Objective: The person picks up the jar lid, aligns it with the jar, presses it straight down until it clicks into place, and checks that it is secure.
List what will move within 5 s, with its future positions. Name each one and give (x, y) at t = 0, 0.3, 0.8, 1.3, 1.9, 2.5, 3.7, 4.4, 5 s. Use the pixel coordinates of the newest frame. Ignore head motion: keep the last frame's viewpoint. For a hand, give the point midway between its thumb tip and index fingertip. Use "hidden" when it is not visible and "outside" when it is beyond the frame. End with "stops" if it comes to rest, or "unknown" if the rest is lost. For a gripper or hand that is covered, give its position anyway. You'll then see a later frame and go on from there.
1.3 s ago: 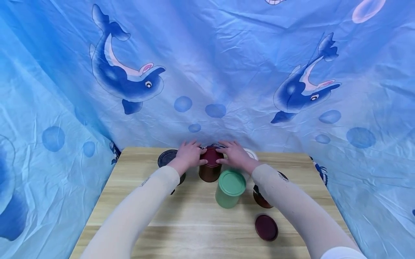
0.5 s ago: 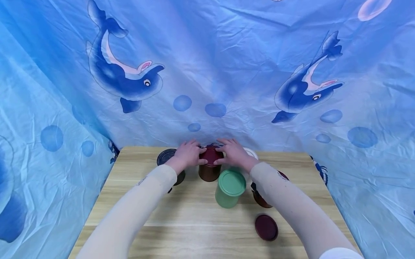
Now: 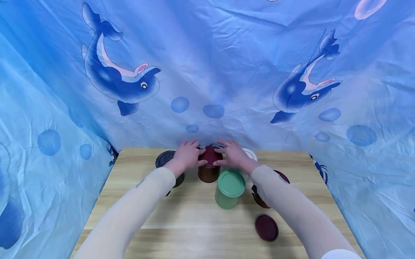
left hand: (202, 156) (203, 156) (202, 153) (205, 157) (214, 180) (233, 206) (250, 237) (257, 231) (255, 232)
right hand: (210, 156) (211, 157) (213, 155) (222, 157) (236, 179) (249, 201) (267, 235) (274, 232) (272, 233)

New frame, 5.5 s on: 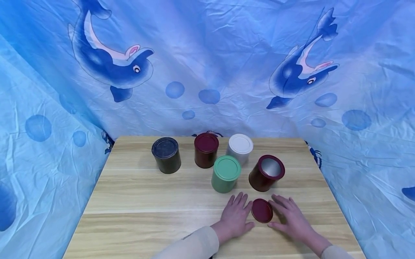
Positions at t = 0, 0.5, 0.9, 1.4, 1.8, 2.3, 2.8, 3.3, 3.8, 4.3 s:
dark red round jar lid: (262, 211) (260, 214) (260, 216) (259, 216) (259, 216) (259, 216) (259, 215) (262, 215) (269, 211) (275, 204)
right hand: (267, 215) (266, 218) (265, 220) (264, 219) (262, 220) (262, 220) (262, 220) (265, 218) (272, 216) (280, 206)

